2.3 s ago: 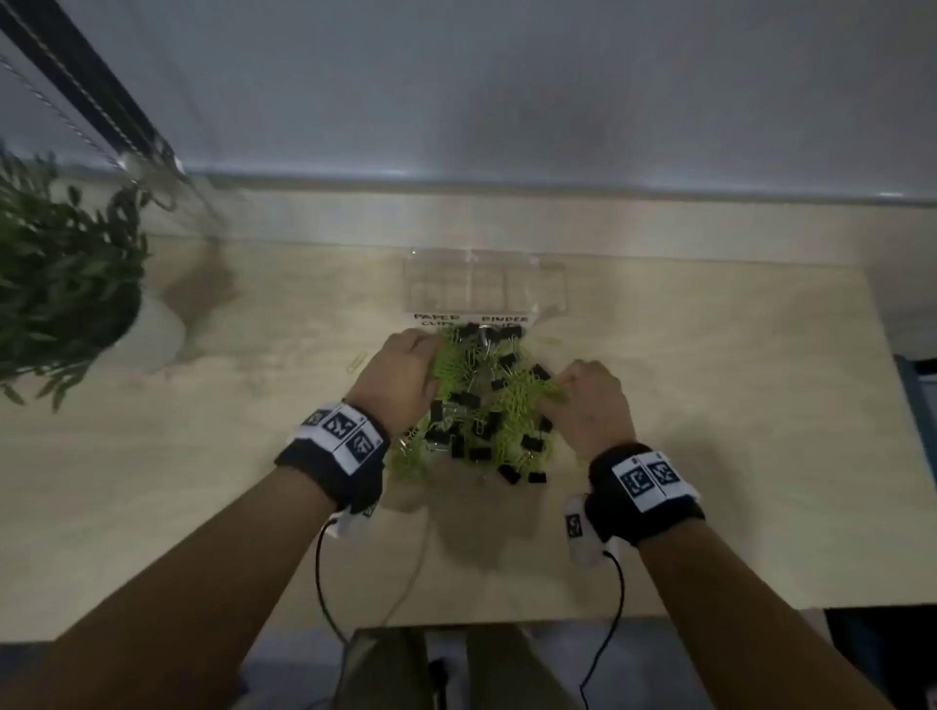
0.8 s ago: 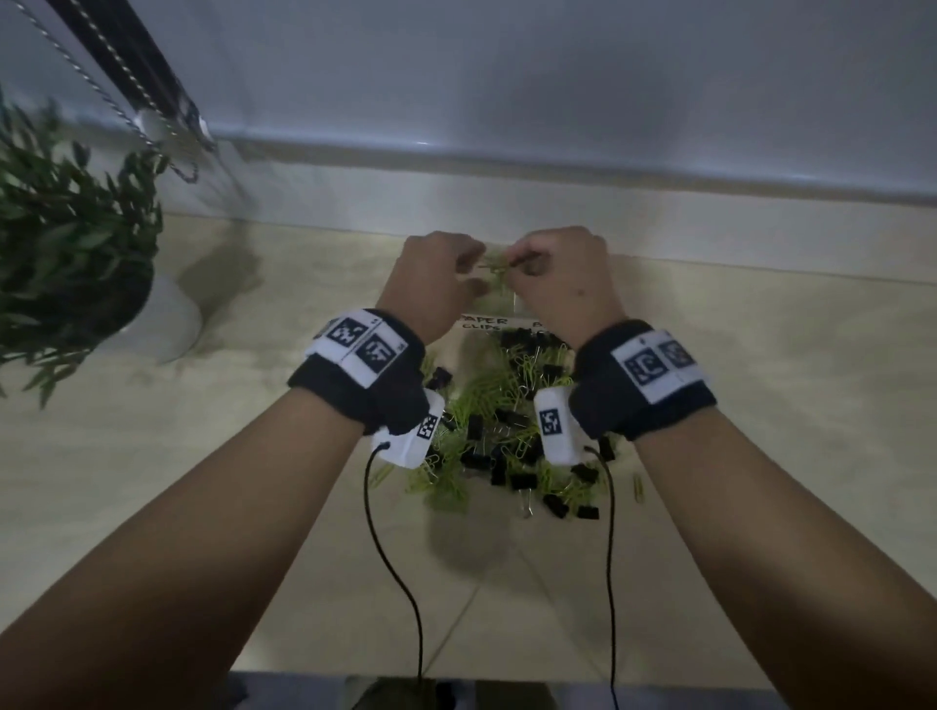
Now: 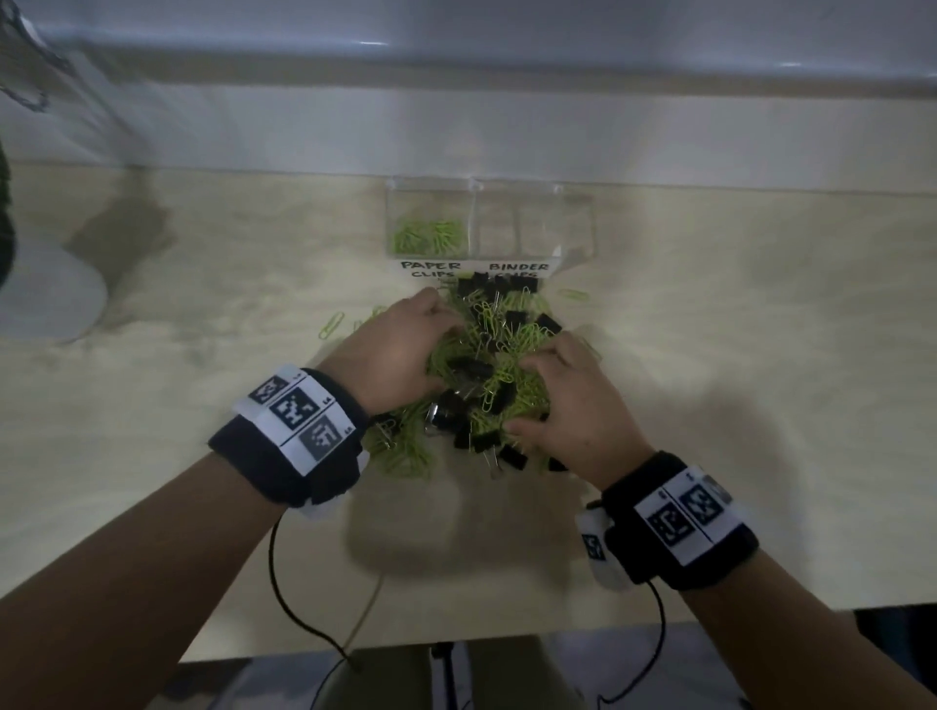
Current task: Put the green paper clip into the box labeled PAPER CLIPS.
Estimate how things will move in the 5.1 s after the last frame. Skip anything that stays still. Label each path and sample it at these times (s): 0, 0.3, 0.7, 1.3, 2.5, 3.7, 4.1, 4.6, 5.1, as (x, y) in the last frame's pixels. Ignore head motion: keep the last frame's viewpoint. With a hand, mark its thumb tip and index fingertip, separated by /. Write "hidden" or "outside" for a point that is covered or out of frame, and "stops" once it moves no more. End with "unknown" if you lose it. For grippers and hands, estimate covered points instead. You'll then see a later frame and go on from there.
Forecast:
bunch of green paper clips: hidden (444, 353) (419, 324) (431, 202) hidden hidden hidden hidden hidden
bunch of green paper clips: hidden (538, 382) (564, 337) (470, 208) hidden hidden hidden hidden hidden
bunch of green paper clips: hidden hidden hidden hidden hidden hidden (533, 369) (570, 338) (445, 211)
left hand: (448, 388)/(466, 324) (445, 371)/(458, 347) (432, 341)/(440, 327) (437, 210)/(437, 177) (439, 345)/(441, 319) (473, 379)/(483, 330) (478, 375)/(477, 340) (434, 352)/(442, 330) (438, 202)/(439, 184)
right hand: (501, 425)/(518, 361) (522, 394)/(527, 380) (539, 353)/(546, 342) (477, 221)/(462, 209) (541, 357)/(544, 351) (523, 385)/(528, 355) (521, 389)/(522, 360) (574, 373)/(571, 354) (456, 221)/(444, 224)

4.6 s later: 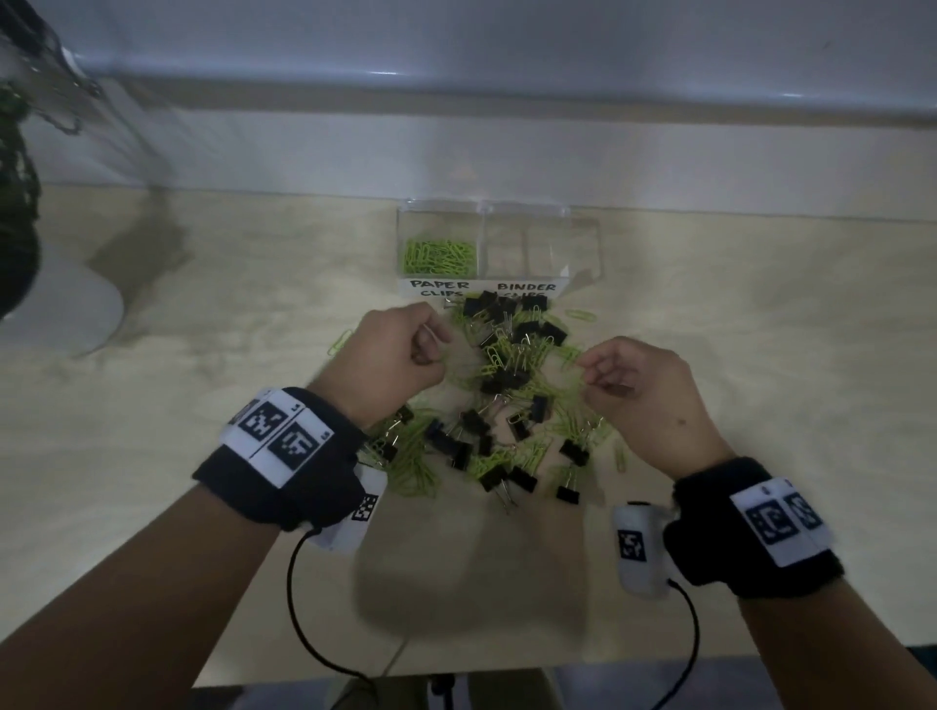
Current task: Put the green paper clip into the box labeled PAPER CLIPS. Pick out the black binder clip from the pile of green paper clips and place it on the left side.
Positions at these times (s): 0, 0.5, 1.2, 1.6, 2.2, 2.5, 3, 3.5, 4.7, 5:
black binder clip: hidden hidden hidden (244, 357) (230, 371) stops
black binder clip: hidden hidden (356, 376) (356, 376) (336, 389) (291, 376) (285, 364) (279, 353) stops
black binder clip: hidden hidden hidden (307, 406) (307, 406) (307, 406) (303, 409) hidden (262, 402) (262, 402)
black binder clip: hidden hidden (384, 356) (384, 356) (384, 356) (384, 356) (395, 360) (372, 314) stops
black binder clip: hidden hidden hidden (344, 411) (344, 411) (344, 411) (344, 411) (361, 403) (310, 350) (310, 350)
black binder clip: hidden hidden hidden hidden (406, 386) (406, 386) (413, 383) (420, 380) (299, 302) (299, 302)
black binder clip: hidden hidden hidden (335, 400) (335, 400) (335, 400) (335, 400) (335, 400) (335, 400) (368, 405)
bunch of green paper clips: (577, 357) (453, 230) hidden hidden hidden hidden hidden hidden hidden hidden
left hand: (440, 369)/(448, 347) (446, 222)/(447, 205) (358, 462)/(362, 442) (297, 359)/(281, 348) (340, 408)/(349, 383) (294, 387)/(303, 368) (323, 423)/(331, 389) (364, 418)/(365, 388) (377, 456)/(377, 456) (386, 468)/(375, 442)
right hand: (581, 392)/(578, 373) (464, 241)/(452, 243) (398, 429)/(379, 401) (433, 416)/(406, 402) (437, 372)/(407, 348) (405, 337)/(375, 326) (409, 374)/(389, 370) (424, 370)/(395, 372) (429, 363)/(402, 360) (395, 400)/(402, 388)

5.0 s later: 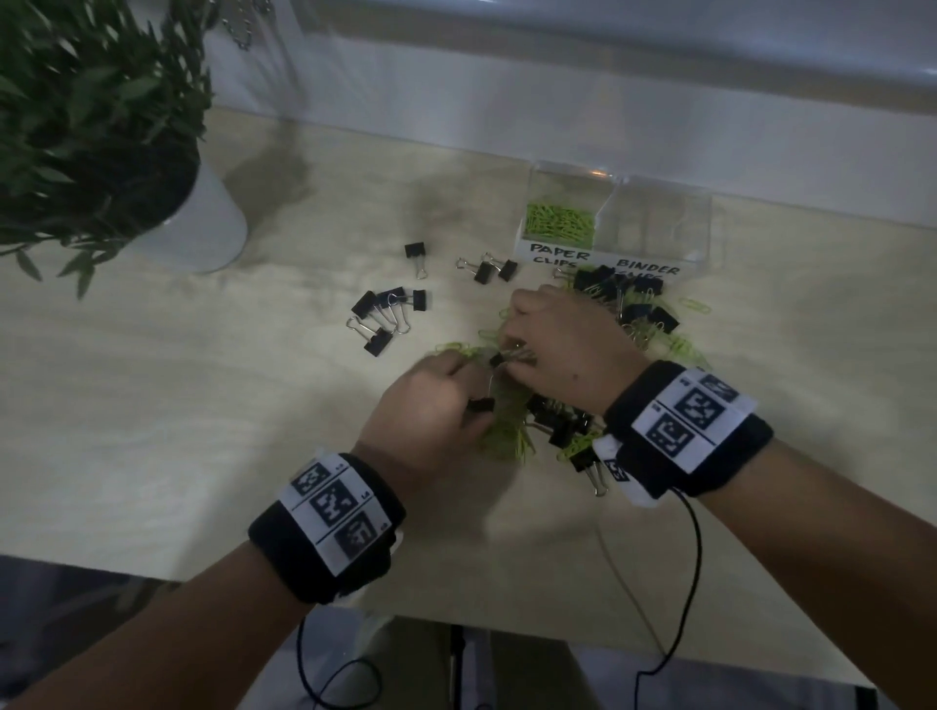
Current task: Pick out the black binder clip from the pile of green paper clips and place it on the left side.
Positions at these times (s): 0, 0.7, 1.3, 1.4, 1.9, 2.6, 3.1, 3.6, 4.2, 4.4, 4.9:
black binder clip: (498, 359) (441, 304) stops
black binder clip: (480, 405) (484, 398) (433, 356) (424, 349) (379, 312) (407, 347) stops
bunch of green paper clips: hidden hidden hidden hidden hidden (506, 384) (502, 353) (562, 183) hidden hidden hidden
bunch of green paper clips: hidden hidden hidden hidden hidden (546, 362) (556, 350) (587, 185) hidden hidden hidden
bunch of green paper clips: hidden hidden hidden hidden hidden hidden hidden hidden (526, 371) (539, 366) (548, 364)
left hand: (483, 427)/(476, 399) (465, 396)/(494, 389) (477, 396)/(467, 371) (480, 395)/(474, 360) (418, 325)/(390, 265) (524, 419)/(513, 346) (510, 357)/(511, 349) (572, 189)/(574, 182) (527, 315)/(535, 289) (515, 413)/(518, 344) (510, 384)/(517, 381)
right hand: (501, 361)/(507, 351) (536, 297)/(499, 298) (535, 359)/(490, 337) (548, 361)/(507, 345) (493, 376)/(428, 353) (542, 394)/(512, 343) (562, 348)/(554, 345) (585, 193)/(578, 170) (553, 372)/(532, 350) (551, 383)/(547, 362) (564, 370)/(557, 365)

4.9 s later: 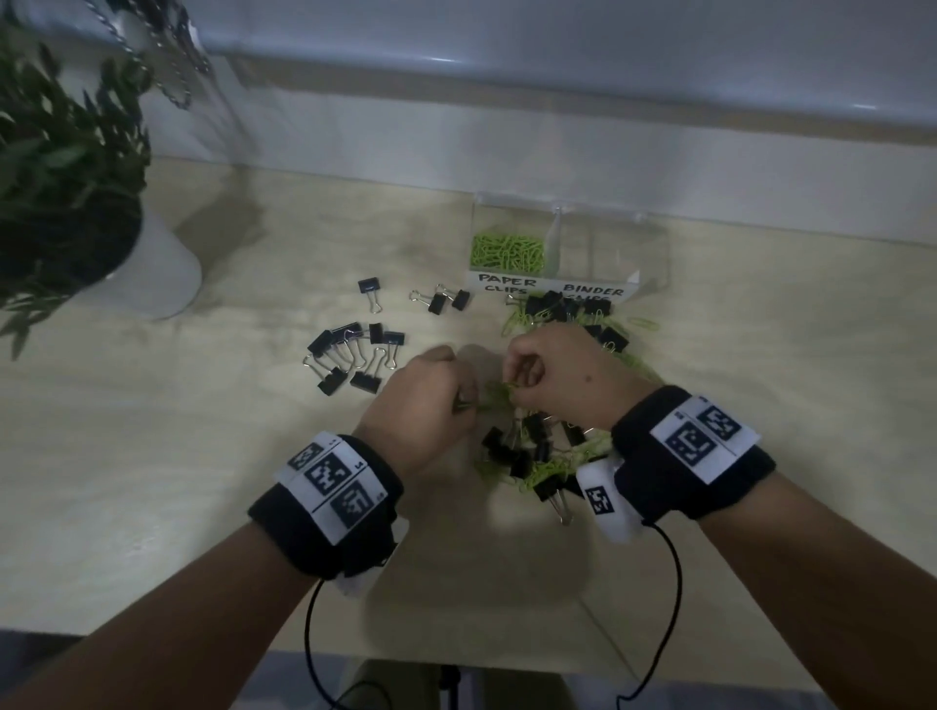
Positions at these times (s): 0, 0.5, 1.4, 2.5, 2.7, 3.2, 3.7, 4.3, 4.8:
black binder clip: hidden hidden hidden (515, 463) (515, 463) (512, 460) (407, 356) hidden hidden
black binder clip: hidden hidden hidden hidden (549, 490) (549, 490) (549, 490) (541, 486) (397, 362)
black binder clip: hidden hidden hidden hidden hidden hidden (579, 493) (588, 495) (529, 381)
bunch of green paper clips: (502, 391) (529, 222) hidden hidden hidden hidden hidden hidden hidden
left hand: (466, 412)/(473, 410) (470, 372)/(474, 369) (492, 472)/(510, 432) (477, 450)/(494, 434) (473, 423)/(496, 414) (512, 473)/(504, 436) (439, 364)/(420, 336) (549, 511)/(561, 482) (432, 389)/(414, 344)
right hand: (518, 396)/(510, 391) (518, 235)/(520, 218) (539, 447)/(525, 424) (540, 463)/(527, 445) (552, 444)/(533, 443) (578, 485)/(586, 495) (617, 507)/(603, 487) (595, 515)/(575, 484) (532, 402)/(519, 373)

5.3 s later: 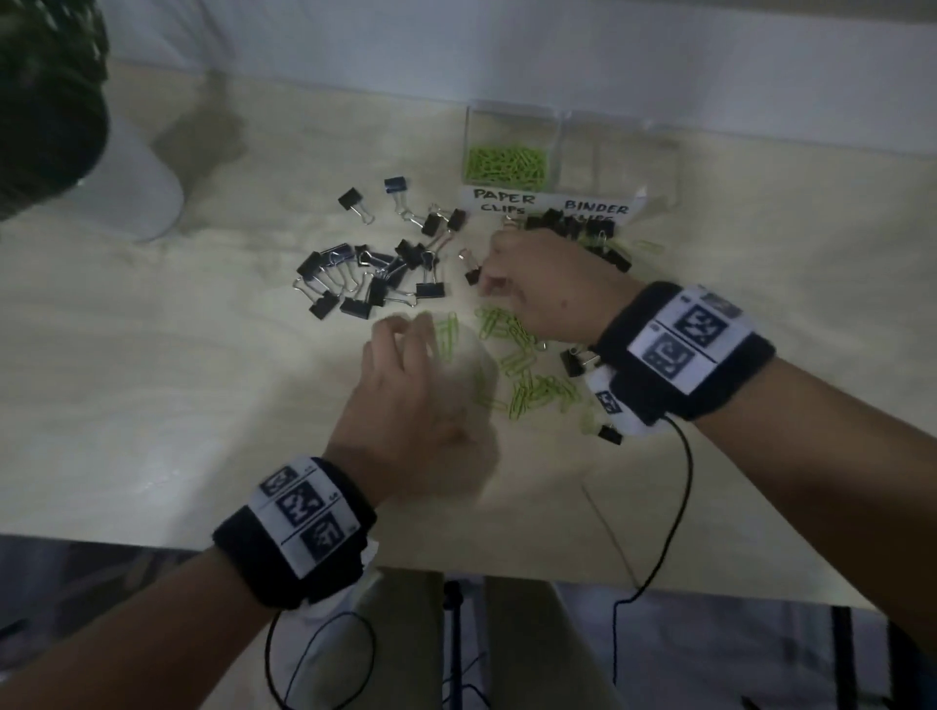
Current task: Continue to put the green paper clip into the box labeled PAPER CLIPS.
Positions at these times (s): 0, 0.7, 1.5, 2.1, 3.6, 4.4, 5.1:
bunch of green paper clips: (524, 378) (525, 358) (508, 145) hidden hidden hidden hidden
left hand: (478, 418)/(430, 326) (521, 376)/(504, 343) (507, 205)/(490, 199) (580, 260)/(584, 242) (561, 334)/(616, 335) (622, 362)/(609, 340) (566, 312)/(569, 281)
right hand: (523, 294)/(483, 295) (541, 369)/(534, 355) (519, 132)/(506, 121) (624, 411)/(632, 407) (689, 355)/(658, 329) (663, 329)/(614, 310) (638, 392)/(610, 371)

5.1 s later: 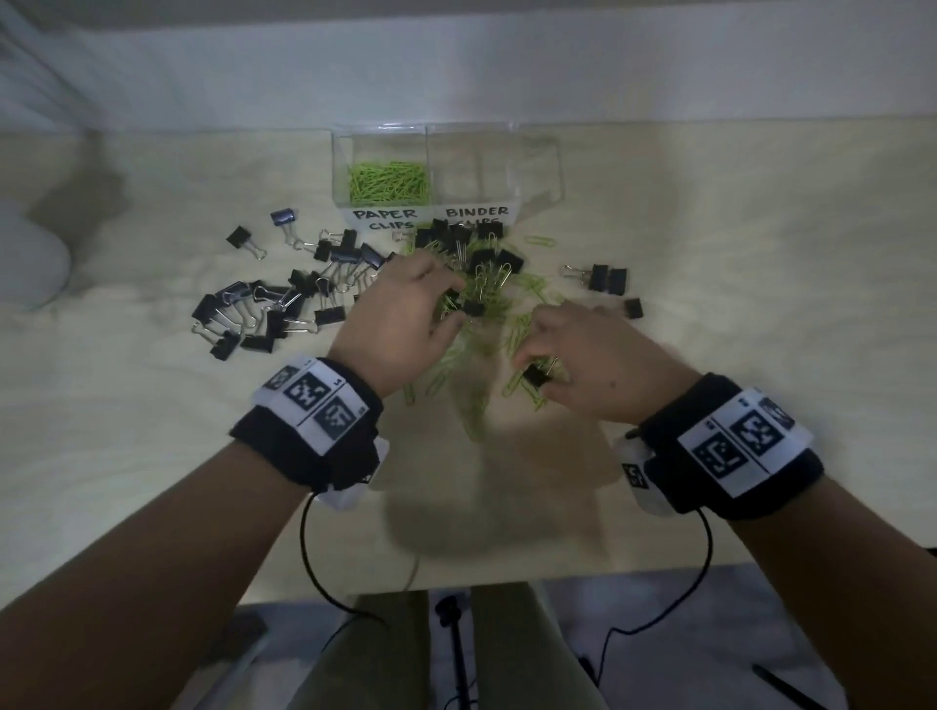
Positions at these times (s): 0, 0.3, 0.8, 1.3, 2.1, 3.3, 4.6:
black binder clip: (536, 376) (535, 371) (604, 259) (595, 273) (583, 292) stops
bunch of green paper clips: hidden hidden hidden hidden (517, 364) (524, 319) hidden
bunch of green paper clips: hidden hidden hidden hidden (433, 360) (437, 355) (408, 183)
left hand: (460, 317)/(460, 286) (475, 309)/(465, 294) (476, 306)/(472, 287) (474, 307)/(479, 302) (433, 370)/(438, 345) (449, 363)/(449, 355) (411, 170)/(408, 165)
right hand: (541, 384)/(513, 368) (532, 387)/(517, 368) (582, 266)/(607, 251) (537, 303)/(530, 284) (517, 388)/(504, 335) (508, 324)/(505, 317) (545, 362)/(529, 340)

